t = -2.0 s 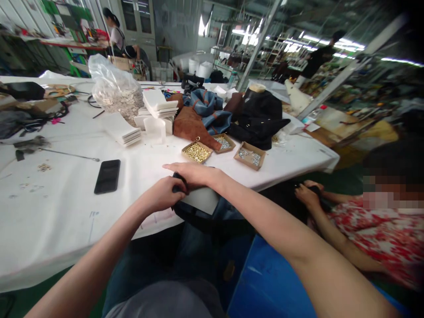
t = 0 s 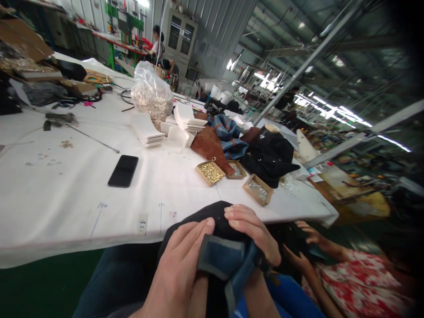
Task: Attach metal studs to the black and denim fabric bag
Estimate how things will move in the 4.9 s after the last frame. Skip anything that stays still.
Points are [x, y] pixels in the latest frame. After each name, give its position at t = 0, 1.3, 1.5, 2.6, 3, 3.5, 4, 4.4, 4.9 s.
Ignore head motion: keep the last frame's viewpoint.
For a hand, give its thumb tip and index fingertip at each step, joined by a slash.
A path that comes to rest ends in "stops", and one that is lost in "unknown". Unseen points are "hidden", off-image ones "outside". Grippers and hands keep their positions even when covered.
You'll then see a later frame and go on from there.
black and denim fabric bag: [215, 256] [227, 238] [240, 233] [249, 255] [231, 270] [230, 283] [234, 282] [224, 250] [215, 234]
small gold stud: hidden hidden hidden [234, 213] [227, 230] [227, 241] hidden hidden hidden
left hand: [194, 263]/[217, 228] [211, 171]/[213, 173] [219, 174]/[217, 170] [238, 209]/[233, 209] [227, 231]/[226, 230] [226, 243]/[234, 238] [224, 250]/[242, 246] [210, 244]/[212, 215] [161, 204]/[161, 199]
right hand: [245, 234]/[236, 225] [241, 224]/[234, 219] [252, 231]/[242, 220] [264, 240]/[254, 231] [245, 244]/[237, 236] [248, 257]/[234, 244] [242, 254]/[230, 243] [227, 217]/[221, 214] [198, 195]/[193, 194]

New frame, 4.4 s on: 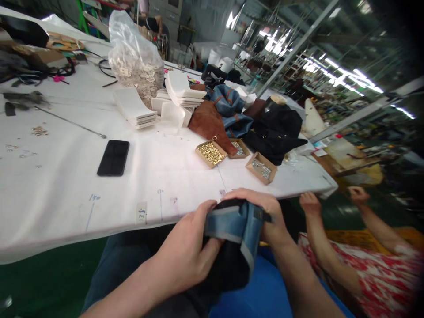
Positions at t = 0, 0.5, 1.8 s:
black and denim fabric bag: [231, 243] [218, 218] [212, 214]
left hand: [215, 237]/[216, 204] [157, 193]/[157, 187] [147, 191]/[148, 188]
right hand: [234, 205]/[226, 203] [198, 179]/[192, 178] [197, 176]/[195, 176]

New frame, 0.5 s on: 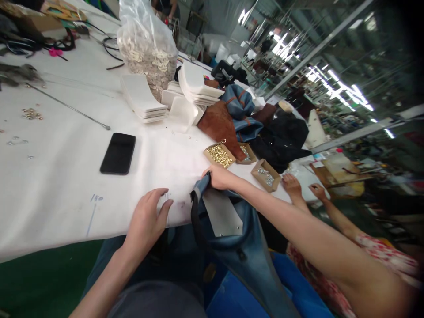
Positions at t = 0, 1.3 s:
left hand: [170, 200]/[169, 193] [159, 196]/[159, 193]

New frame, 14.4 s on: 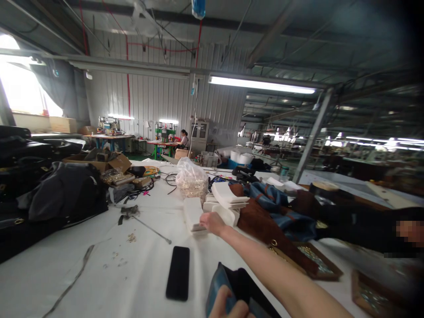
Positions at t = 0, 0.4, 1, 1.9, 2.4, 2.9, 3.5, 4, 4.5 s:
black and denim fabric bag: hidden [244, 301] outside outside outside outside outside outside outside
white stiffener sheet: [193, 210] [199, 209] [374, 301] outside outside outside outside [267, 299] [256, 296]
right hand: [202, 223]/[202, 225] [214, 208]/[212, 208] [415, 313]/[400, 284] outside outside outside outside/[339, 313] outside outside

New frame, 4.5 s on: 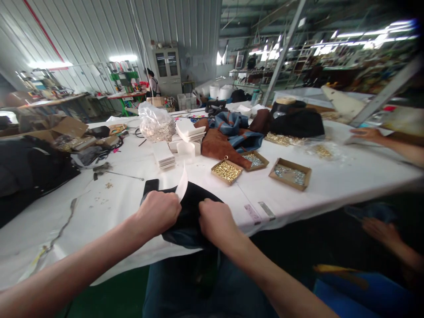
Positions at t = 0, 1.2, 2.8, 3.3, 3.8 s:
black and denim fabric bag: [190, 216] [206, 215] [198, 221] [203, 228] [201, 220]
white stiffener sheet: [181, 185] [212, 224] hidden hidden hidden
left hand: [177, 202]/[171, 210] [204, 239]/[212, 210] unknown
right hand: [205, 213]/[201, 214] [223, 211]/[227, 209] [259, 157]/[259, 158] unknown

